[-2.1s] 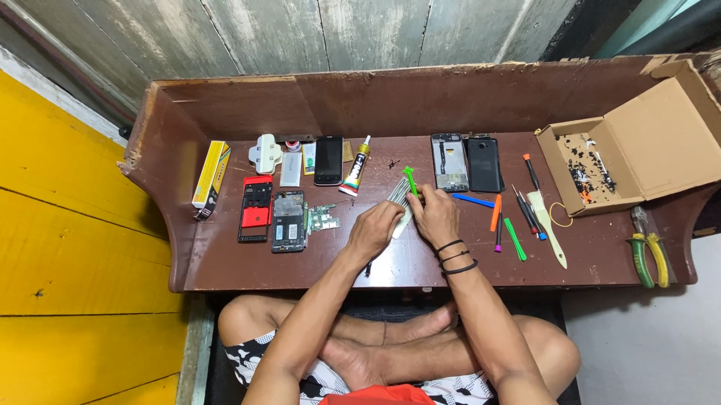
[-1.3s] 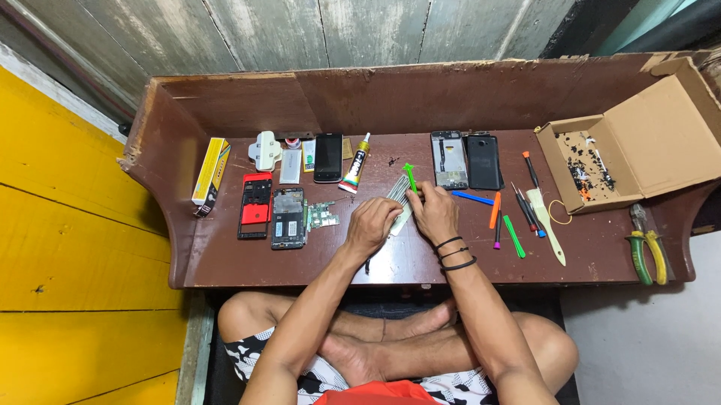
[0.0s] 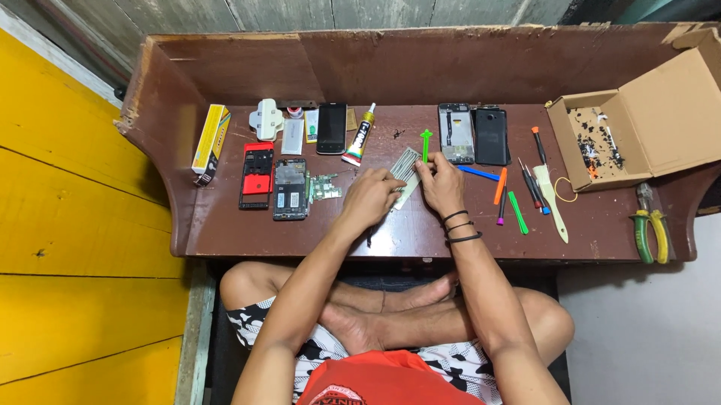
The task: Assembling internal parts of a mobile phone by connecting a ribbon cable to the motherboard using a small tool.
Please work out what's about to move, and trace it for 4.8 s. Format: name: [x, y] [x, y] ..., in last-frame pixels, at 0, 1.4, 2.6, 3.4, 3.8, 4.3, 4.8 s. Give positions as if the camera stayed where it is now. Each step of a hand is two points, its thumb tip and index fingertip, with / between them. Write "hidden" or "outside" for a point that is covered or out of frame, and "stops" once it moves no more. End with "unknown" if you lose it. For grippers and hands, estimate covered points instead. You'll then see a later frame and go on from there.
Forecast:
left hand: [397, 195]/[403, 187] [402, 192]/[403, 190] [401, 187]/[404, 185] [395, 186]/[398, 181] [404, 196]/[409, 195] [391, 200]/[396, 199] [388, 200]/[390, 206]

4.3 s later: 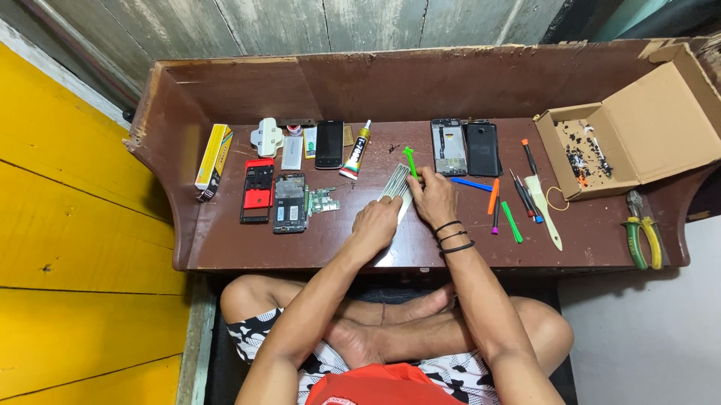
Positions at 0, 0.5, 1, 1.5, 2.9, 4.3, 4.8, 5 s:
green plastic pry tool: [411, 163] [410, 164] [410, 163] [412, 164] [412, 164] [434, 156] [430, 167] [428, 166]
silver phone display panel with ribbon cable: [395, 194] [394, 194] [396, 192] [397, 194] [397, 193] [404, 186] [408, 174] [408, 172]
left hand: [388, 212]/[394, 211] [386, 212]/[388, 218] [388, 208]/[389, 206] [391, 208]/[392, 209] [386, 206]/[390, 203] [386, 189]/[390, 187] [389, 177]/[392, 174] [387, 175]/[390, 172]
right hand: [410, 179]/[415, 176] [409, 180]/[414, 176] [409, 180]/[415, 176] [410, 179]/[415, 176] [411, 179]/[416, 175] [425, 170]/[428, 165] [429, 174]/[428, 170] [424, 171]/[427, 171]

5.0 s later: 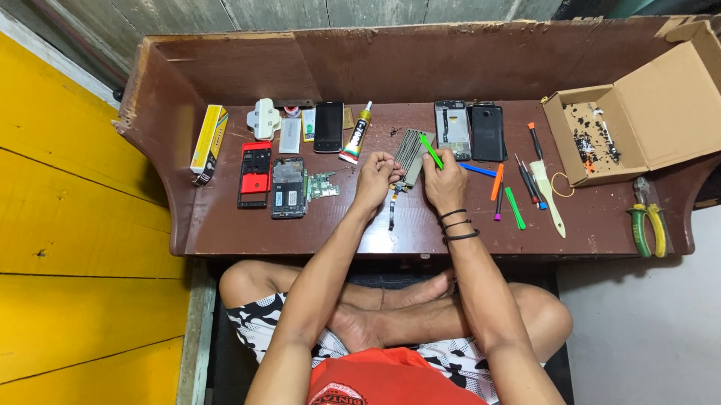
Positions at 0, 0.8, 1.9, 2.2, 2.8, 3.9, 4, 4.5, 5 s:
green plastic pry tool: [431, 152] [421, 170] [432, 173] stops
left hand: [389, 162]/[392, 158] [394, 167]/[396, 163] [414, 192]/[412, 190] [415, 189]/[414, 189] [415, 189]/[413, 189] [410, 191]/[411, 193] [410, 192]/[411, 193] [411, 191]/[411, 193] [412, 201]/[410, 196]
right hand: [427, 157]/[431, 158] [414, 174]/[421, 184] [424, 177]/[429, 191] stops

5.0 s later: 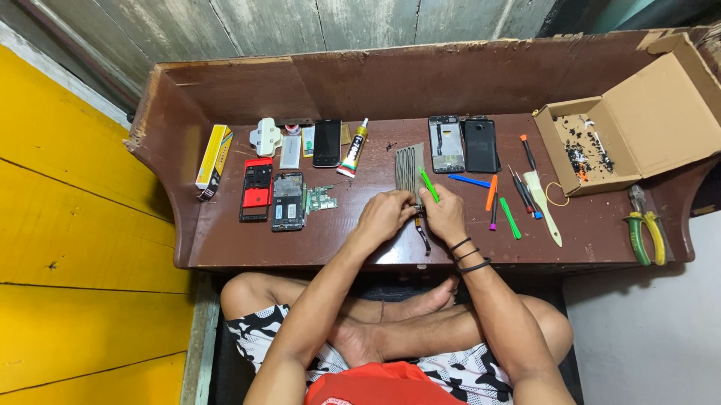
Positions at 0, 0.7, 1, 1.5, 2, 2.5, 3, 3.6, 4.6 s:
green plastic pry tool: [429, 186] [429, 185] [429, 184] [437, 184] [452, 176] [448, 179] [446, 178] [446, 178] [440, 180]
silver phone display panel with ribbon cable: [411, 174] [409, 175] [409, 175] [416, 172] [432, 163] [429, 164] [429, 164] [428, 165] [420, 164]
left hand: [412, 211]/[409, 206] [411, 207]/[412, 205] [411, 208]/[412, 206] [403, 202]/[405, 199] [388, 147]/[391, 140] [385, 143]/[395, 137] [388, 146]/[390, 130] [388, 143]/[392, 127] [408, 185]/[402, 164]
right hand: [424, 190]/[429, 205] [423, 190]/[429, 205] [423, 190]/[430, 206] [428, 186]/[432, 200] [441, 177]/[443, 195] [438, 178]/[441, 196] [437, 179]/[440, 196] [437, 180]/[440, 196] [429, 184]/[432, 196]

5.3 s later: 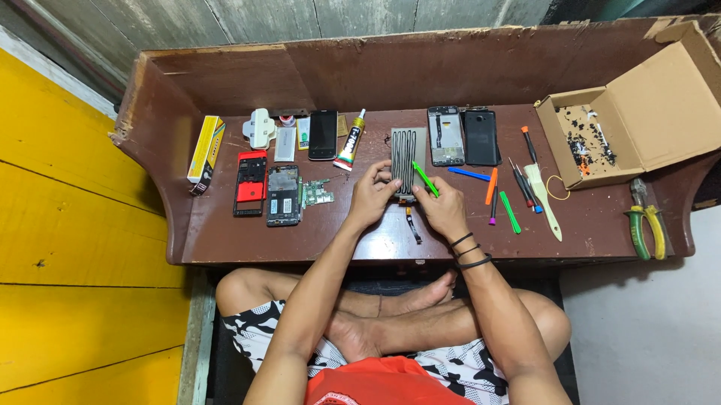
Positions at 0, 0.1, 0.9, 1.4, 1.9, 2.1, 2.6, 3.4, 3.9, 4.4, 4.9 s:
green plastic pry tool: [426, 179] [428, 180] [437, 177] [428, 179] [436, 174] [436, 176] [446, 176] [437, 177] [442, 173] [435, 179] [433, 181]
silver phone display panel with ribbon cable: [408, 161] [403, 159] [394, 156] [397, 160] [411, 171] [416, 173] [395, 159] [409, 169] [415, 178] [409, 183] [409, 186]
right hand: [416, 191]/[421, 189] [419, 188]/[422, 188] [426, 184]/[426, 180] [416, 188]/[421, 188] [416, 188]/[427, 181] [421, 183]/[428, 184] [434, 178]/[433, 184] [422, 185]/[426, 178] [432, 178]/[430, 183] [425, 182]/[425, 189] [424, 183]/[427, 194]

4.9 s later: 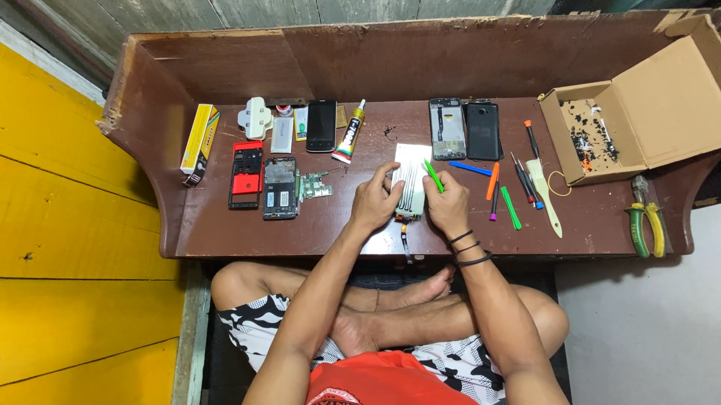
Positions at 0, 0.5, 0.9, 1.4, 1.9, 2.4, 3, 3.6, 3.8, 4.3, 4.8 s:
silver phone display panel with ribbon cable: [411, 180] [407, 180] [403, 179] stops
left hand: [400, 186]/[398, 167] [401, 186]/[399, 171] [396, 183]/[394, 173] [397, 164]/[389, 152] [399, 154]/[391, 138] [399, 152]/[391, 137] [401, 157]/[391, 143] [383, 134]/[379, 132] [387, 134]/[378, 133] [392, 151]/[382, 152] [399, 210]/[399, 195]
right hand: [426, 177]/[429, 188] [429, 180]/[430, 173] stops

